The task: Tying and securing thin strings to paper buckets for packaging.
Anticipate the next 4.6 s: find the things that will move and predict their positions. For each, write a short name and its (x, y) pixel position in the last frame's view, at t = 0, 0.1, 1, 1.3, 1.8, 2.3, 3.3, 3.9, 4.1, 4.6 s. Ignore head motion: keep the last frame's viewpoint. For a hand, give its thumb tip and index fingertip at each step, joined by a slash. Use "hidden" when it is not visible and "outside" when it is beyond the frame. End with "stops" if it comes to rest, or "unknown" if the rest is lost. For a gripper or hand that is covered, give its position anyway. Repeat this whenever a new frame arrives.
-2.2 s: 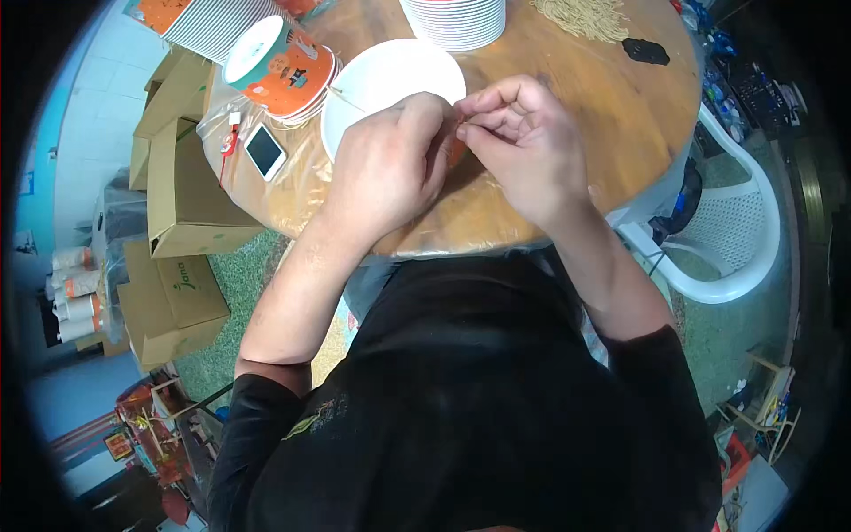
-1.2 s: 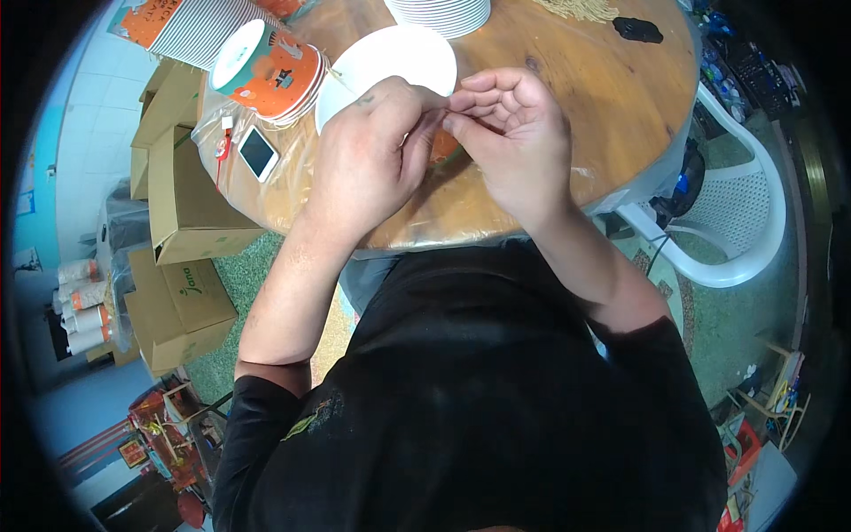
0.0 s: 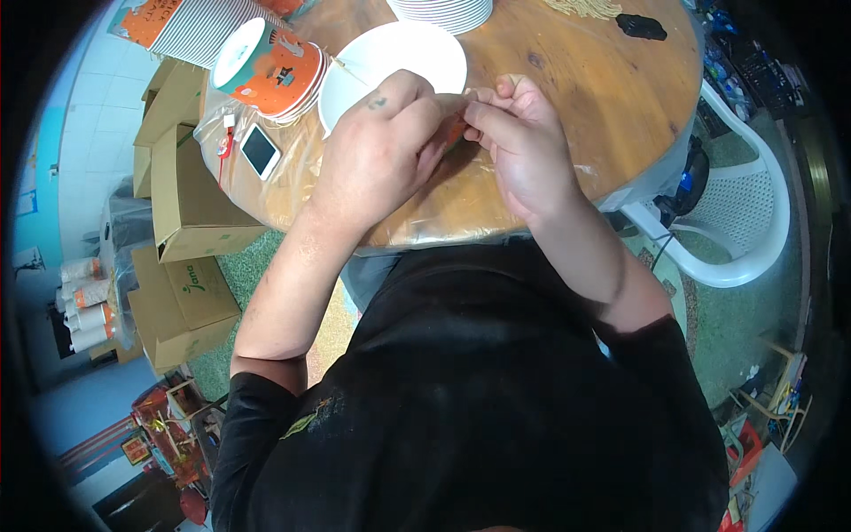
orange paper bucket with white inside: (395, 66) (395, 64) (399, 59) (417, 60) (421, 60) (423, 59) (429, 64) (419, 63) (421, 61) (428, 78)
thin tan string: (348, 69) (349, 69) (361, 60) (376, 58) (459, 114) (456, 118) (459, 132) (463, 116) (463, 116) (444, 110)
left hand: (452, 130)/(458, 105) (451, 130)/(460, 107) (438, 117)/(443, 104) (443, 123)/(443, 117) (445, 113)/(450, 112) (447, 123)/(446, 118) (445, 100)/(435, 96) (455, 131)/(468, 108) (451, 121)/(452, 112) (437, 100)/(441, 75)
right hand: (469, 104)/(494, 89) (470, 105)/(494, 91) (452, 121)/(472, 97) (480, 114)/(486, 116) (480, 115)/(490, 111) (459, 133)/(468, 121) (478, 152)/(479, 149) (473, 113)/(488, 101) (468, 116)/(482, 106) (461, 119)/(461, 109)

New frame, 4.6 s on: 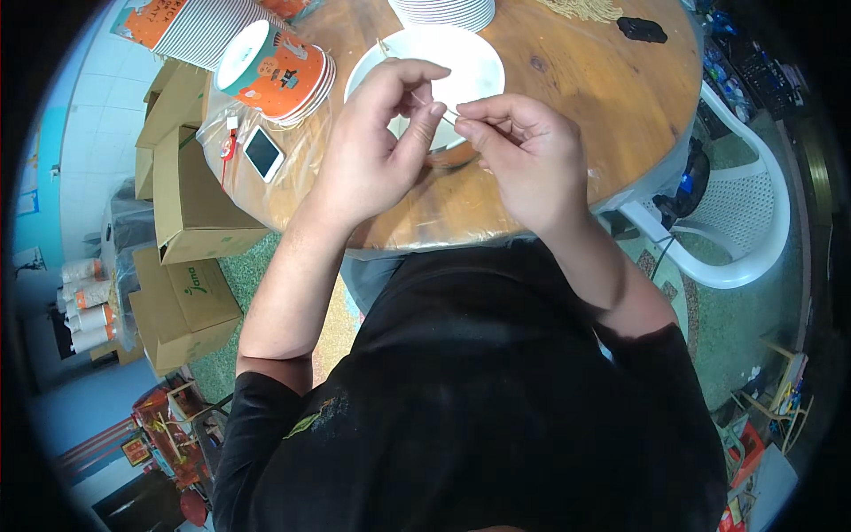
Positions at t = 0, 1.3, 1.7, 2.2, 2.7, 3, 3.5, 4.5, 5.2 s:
orange paper bucket with white inside: (432, 82) (430, 118) (427, 104) (421, 86) (419, 83) (425, 81) (424, 80) (418, 104) (406, 105)
thin tan string: (448, 114) (474, 123) (482, 110) (520, 107) (520, 106) (523, 110) (522, 116) (509, 139) (505, 132)
left hand: (442, 104)/(445, 80) (477, 89)/(493, 52) (477, 140)/(458, 105) (504, 134)/(493, 127) (504, 135)/(487, 126) (508, 141)/(494, 129) (496, 132)/(493, 136) (504, 120)/(496, 153) (483, 117)/(494, 141)
right hand: (465, 123)/(465, 113) (478, 130)/(470, 134) (497, 117)/(482, 114) (527, 113)/(505, 107) (529, 118)/(510, 108) (534, 119)/(514, 108) (526, 131)/(512, 123) (508, 150)/(519, 151) (499, 145)/(513, 148)

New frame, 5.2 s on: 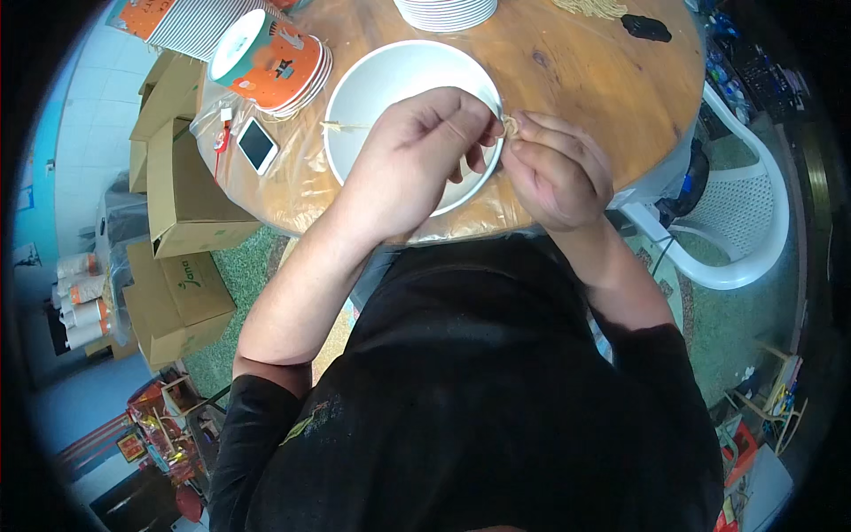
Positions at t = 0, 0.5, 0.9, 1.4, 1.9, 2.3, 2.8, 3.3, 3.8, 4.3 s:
orange paper bucket with white inside: (406, 96) (396, 106) (401, 95) (403, 97) (403, 97) (397, 97) (409, 167) (364, 12) (241, 46) (258, 61)
thin tan string: (508, 126) (508, 134) (500, 139) (493, 153) (493, 164) (467, 159) (380, 187) (292, 102) hidden hidden
left hand: (486, 110)/(497, 135) (503, 137)/(491, 110) (490, 147)/(499, 122) (489, 144)/(489, 147) (476, 128)/(473, 125) (469, 117)/(454, 126) (441, 255)/(458, 212) (306, 109)/(301, 117) (237, 106)/(241, 101) (329, 147)/(319, 138)
right hand: (500, 139)/(516, 142) (500, 147)/(516, 150) (495, 147)/(513, 153) (488, 159)/(508, 169) (514, 177)/(539, 197) (498, 183)/(541, 192) (497, 151)/(491, 114) (391, 39)/outside (202, 60)/(226, 4) outside

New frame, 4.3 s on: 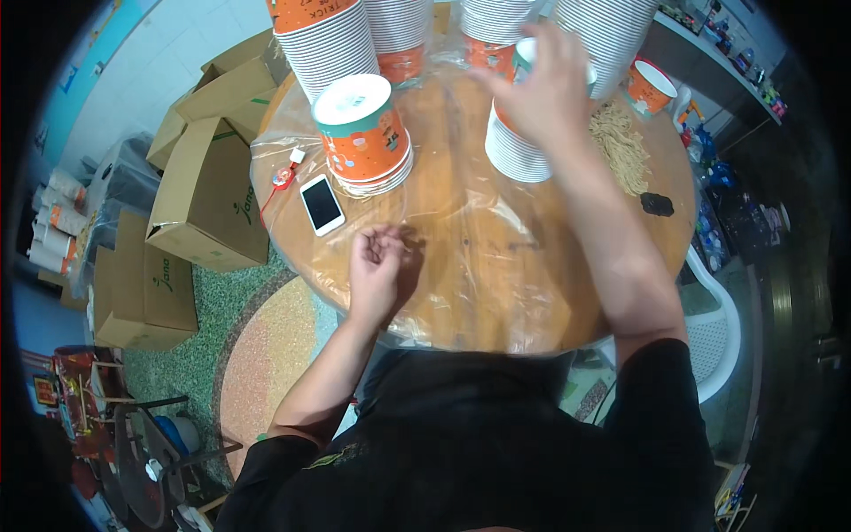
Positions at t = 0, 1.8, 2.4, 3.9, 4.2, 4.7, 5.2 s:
orange paper bucket with white inside: (532, 77) (496, 250) (485, 221) (474, 226) stops
thin tan string: hidden hidden hidden (559, 243) (550, 255) (546, 258) (543, 265)
left hand: (398, 239)/(390, 226) (501, 297)/(481, 264) (484, 294)/(490, 271) (504, 349)/(512, 330) (499, 337)/(507, 318) (483, 334)/(481, 326) (476, 328)/(480, 324)
right hand: (475, 73)/(533, 21) (496, 315)/(544, 215) (619, 190)/(620, 189) (527, 292)/(523, 300) (509, 321)/(501, 329) (489, 335)/(495, 319) (491, 333)/(495, 329)

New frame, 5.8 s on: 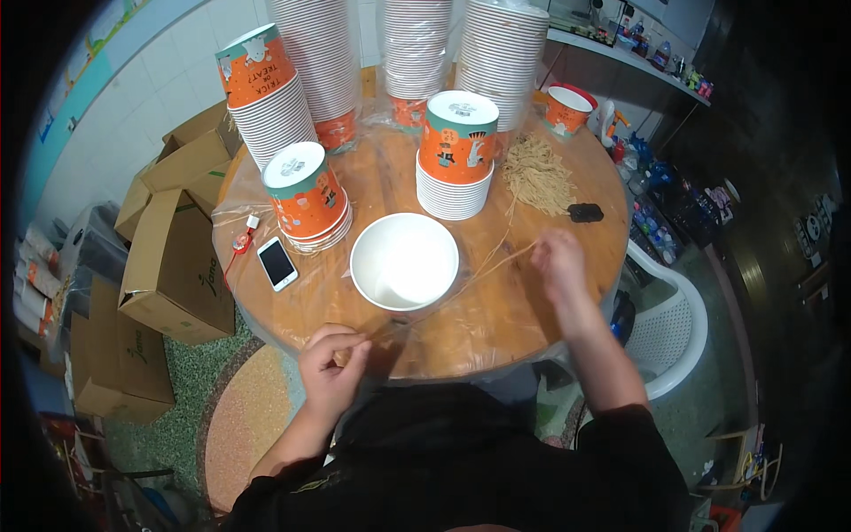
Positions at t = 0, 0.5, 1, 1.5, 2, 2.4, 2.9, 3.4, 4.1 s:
thin tan string: (465, 286) (451, 308) (457, 327) (439, 365) (433, 328) (425, 316) (427, 329) (425, 327) (430, 335)
left hand: (369, 343)/(362, 339) (405, 390)/(402, 381) (417, 369)/(409, 371) (416, 354)/(407, 365) (400, 335)/(389, 329) (406, 323)/(422, 290) (423, 337)/(434, 314) (414, 333)/(420, 321) (422, 347)/(424, 332)
right hand: (548, 230)/(545, 232) (430, 367)/(423, 344) (412, 379)/(407, 363) (422, 368)/(430, 365) (438, 334)/(444, 332) (429, 320)/(434, 315) (434, 331)/(430, 331) (433, 335)/(428, 331) (429, 339)/(424, 339)

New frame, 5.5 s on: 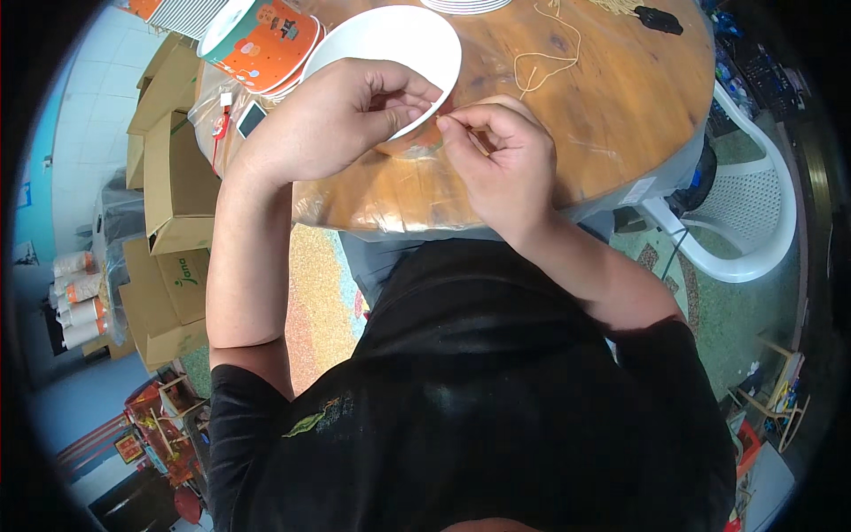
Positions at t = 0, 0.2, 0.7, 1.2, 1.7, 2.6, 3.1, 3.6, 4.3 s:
orange paper bucket with white inside: (392, 60) (392, 57) (404, 56) (384, 48) (379, 52) (409, 55) (421, 55) (430, 49) (436, 52)
thin tan string: (444, 117) (450, 120) (425, 98) (445, 111) (443, 126) (441, 102) (462, 103) (461, 108) (466, 114)
left hand: (422, 109)/(437, 99) (423, 104)/(438, 99) (408, 91)/(406, 80) (434, 106)/(432, 112) (416, 93)/(418, 84) (451, 114)/(446, 103) (457, 120)/(446, 117) (457, 127)/(448, 117) (448, 128)/(446, 121)
right hand: (443, 126)/(452, 119) (439, 124)/(448, 118) (436, 125)/(440, 125) (440, 122)/(442, 123) (467, 142)/(464, 132) (447, 96)/(452, 79) (517, 78)/(531, 69) (470, 137)/(482, 105) (473, 134)/(481, 107)

